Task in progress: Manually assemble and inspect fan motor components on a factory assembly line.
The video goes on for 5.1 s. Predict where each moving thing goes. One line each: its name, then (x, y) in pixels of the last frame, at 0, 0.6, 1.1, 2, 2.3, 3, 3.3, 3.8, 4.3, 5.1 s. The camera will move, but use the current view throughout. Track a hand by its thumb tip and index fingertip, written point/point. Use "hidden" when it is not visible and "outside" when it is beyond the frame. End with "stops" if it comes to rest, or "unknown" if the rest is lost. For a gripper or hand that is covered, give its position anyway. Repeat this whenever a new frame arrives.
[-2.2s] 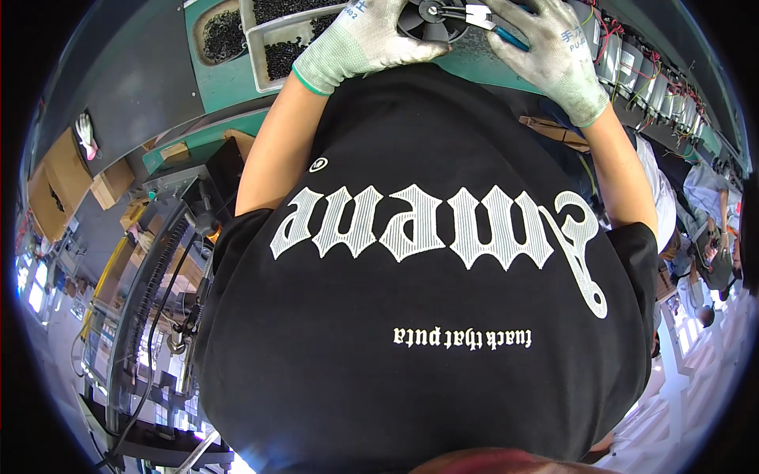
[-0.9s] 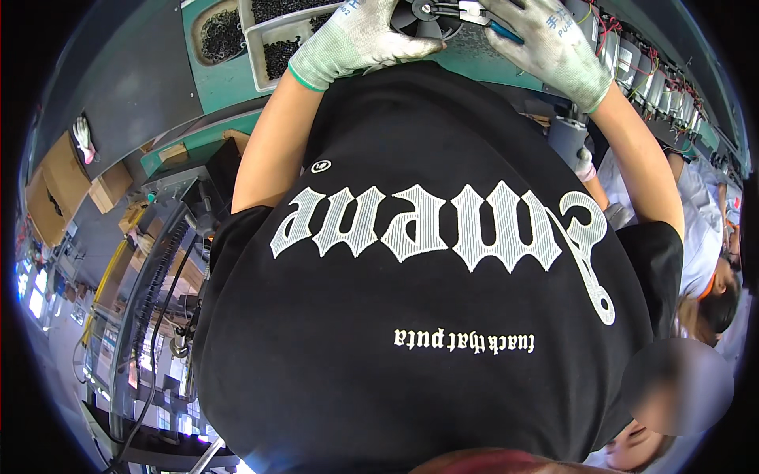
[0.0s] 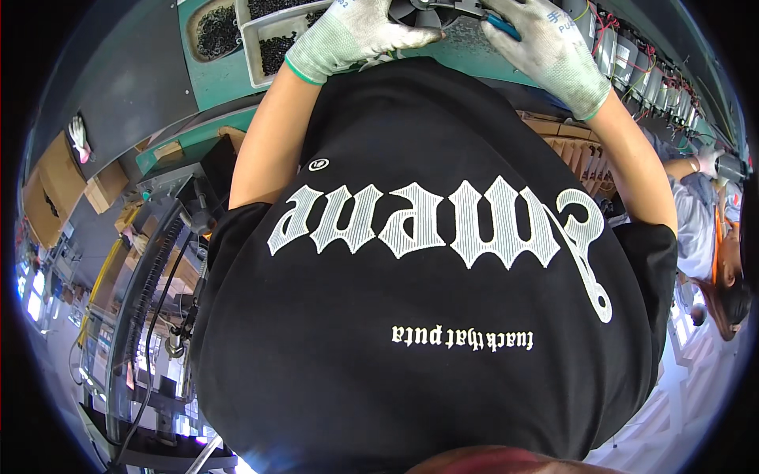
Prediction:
silver motor with black fan and wires: (422, 9) (424, 9) (420, 2) (447, 18) outside outside (465, 26) (469, 21) (476, 35) (468, 42)
blue-handled pliers: (477, 11) (480, 7) outside (503, 33) outside outside outside (527, 50) (529, 80) (517, 77)
left hand: (444, 32)/(440, 2) (435, 37)/(426, 14) (434, 29)/outside (452, 32)/outside (444, 19)/outside (439, 29)/outside (470, 51)/outside (463, 60)/outside (477, 67)/outside (457, 77)/(525, 16)
right hand: (490, 31)/outside (492, 26)/outside (496, 11)/outside (491, 36)/(504, 35) (510, 2)/(503, 0) (495, 2)/outside (476, 2)/outside (521, 73)/(536, 33) (522, 101)/(541, 60) (521, 100)/(526, 46)

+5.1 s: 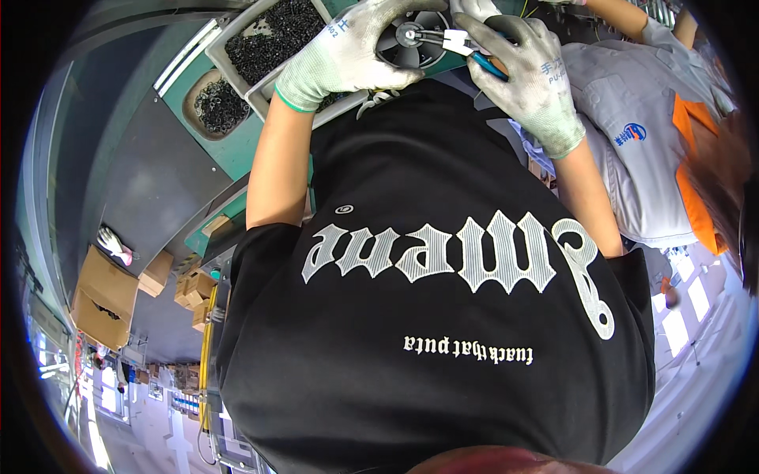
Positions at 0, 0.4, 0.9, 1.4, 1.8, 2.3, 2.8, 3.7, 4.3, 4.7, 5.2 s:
silver motor with black fan and wires: (412, 40) (406, 41) (409, 46) (405, 40) (396, 35) (390, 28) (393, 30) (397, 25) (403, 26) (402, 31) (406, 32)
blue-handled pliers: (464, 46) (457, 46) (459, 51) (458, 43) (453, 38) (446, 21) (448, 24) (455, 14) (450, 10) (454, 9) (459, 12)
left hand: (418, 70)/outside (402, 72)/(432, 6) (402, 74)/(437, 15) (407, 74)/(435, 2) (404, 69)/outside (392, 62)/outside (399, 58)/outside (400, 54)/outside (400, 59)/outside (405, 69)/outside (410, 62)/outside
right hand: (476, 62)/(457, 19) (477, 62)/(455, 19) (478, 64)/(457, 24) (476, 58)/(456, 20) (468, 53)/(450, 9) (467, 45)/outside (469, 47)/(452, 2) (472, 32)/outside (467, 30)/outside (476, 17)/outside (467, 27)/outside

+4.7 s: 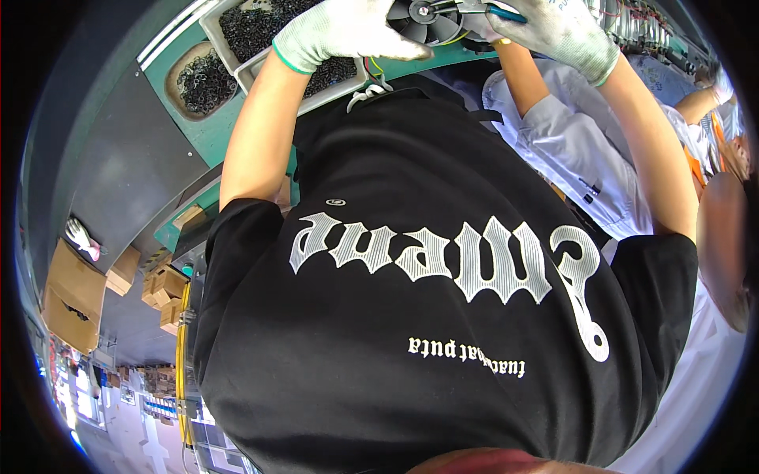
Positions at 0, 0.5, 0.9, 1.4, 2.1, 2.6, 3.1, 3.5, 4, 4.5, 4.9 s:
blue-handled pliers: (478, 7) (480, 11) (495, 23) (495, 22) (501, 15) (484, 7) outside (482, 1) outside (483, 5) (478, 3)
left hand: (422, 57)/outside (426, 51)/outside (436, 49)/outside (431, 43)/outside (437, 42)/outside (428, 43)/outside (428, 42)/outside (426, 43)/outside (438, 38)/outside stops
right hand: (497, 18)/outside (484, 26)/outside (490, 39)/outside (496, 33)/outside (498, 24)/outside (496, 20)/outside (493, 9)/outside (490, 14)/outside (470, 52)/(453, 36) (489, 23)/outside (494, 15)/outside

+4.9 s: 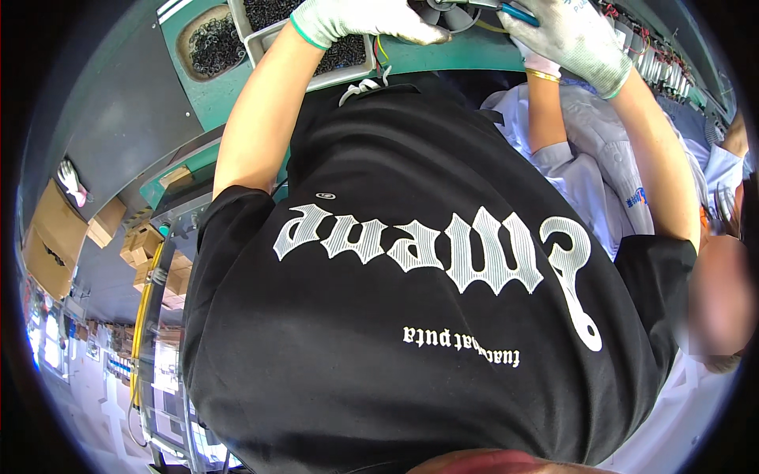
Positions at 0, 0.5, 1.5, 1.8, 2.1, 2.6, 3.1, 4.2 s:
silver motor with black fan and wires: (445, 12) (444, 10) (442, 10) (424, 23) (434, 13) (438, 15) (449, 20) (447, 23)
blue-handled pliers: (498, 7) (498, 8) (492, 13) (487, 13) (494, 15) (494, 19) (495, 27) (496, 37)
left hand: (446, 34)/outside (442, 36)/outside (443, 34)/outside (444, 23)/outside outside outside (438, 5)/outside (408, 2)/(459, 17)
right hand: (511, 21)/outside (518, 26)/outside (509, 34)/outside (503, 33)/outside (506, 35)/outside (505, 43)/(505, 3) (505, 51)/(506, 8) (485, 46)/(503, 36)

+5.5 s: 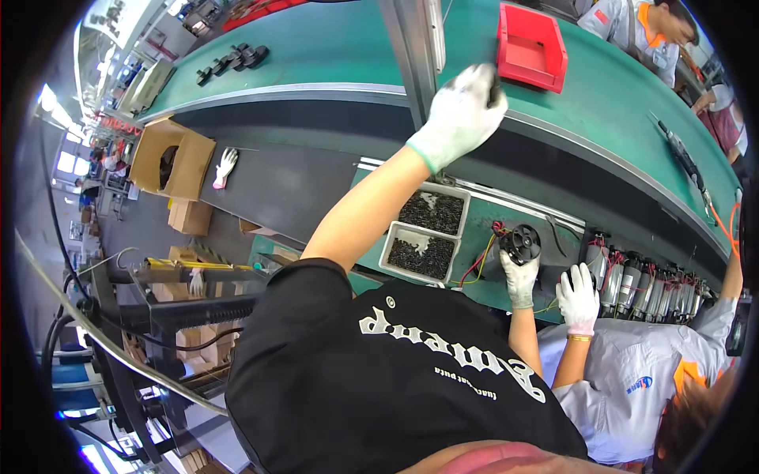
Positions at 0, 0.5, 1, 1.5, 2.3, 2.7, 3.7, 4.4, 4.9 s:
silver motor with black fan and wires: (519, 245) (507, 244) (501, 237) (485, 248) (502, 246) (495, 231) stops
left hand: (494, 92)/(486, 84) (528, 57)/(526, 47) (498, 256)/(500, 210) (490, 267)/(496, 222) (507, 262)/(509, 218) (524, 209)/(504, 193) (448, 279)/(445, 276) (405, 241)/(386, 233) (375, 226)/(354, 225)
right hand: (512, 244)/(524, 230) (497, 244)/(518, 228) (488, 246)/(514, 227) (511, 267)/(531, 248) (494, 278)/(516, 264) (495, 281)/(516, 271) (497, 288)/(520, 278) (496, 278)/(498, 269) (477, 286)/(487, 289)

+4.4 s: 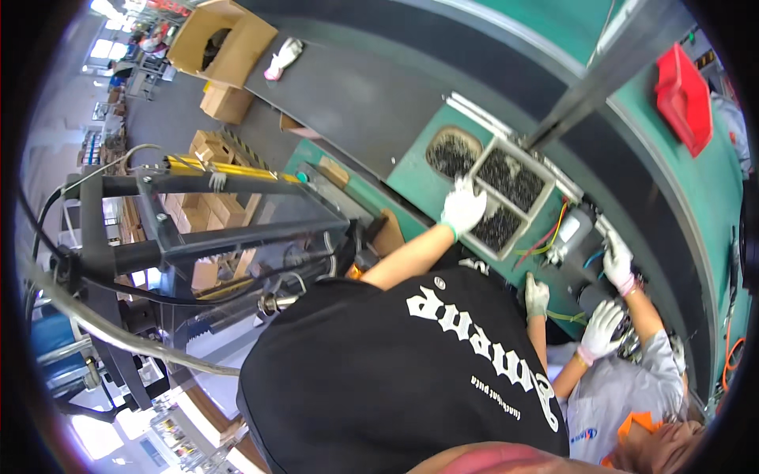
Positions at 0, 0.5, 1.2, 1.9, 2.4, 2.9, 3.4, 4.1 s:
silver motor with black fan and wires: (568, 235) (568, 235) (568, 235) (574, 230) (586, 245) (563, 242) stops
left hand: (482, 194)/(464, 176) (457, 165)/(433, 154) (493, 163)/(483, 159) (566, 246)/(551, 218) (553, 248)/(552, 250) (533, 279)/(527, 280) (530, 269)/(524, 266) (565, 246)/(550, 223)
right hand: (547, 273)/(552, 265) (525, 269)/(529, 275) (530, 263)/(520, 287) (568, 260)/(577, 262) (565, 245)/(590, 263) (551, 240)/(567, 260) (531, 295)/(525, 295) (551, 279)/(545, 288)

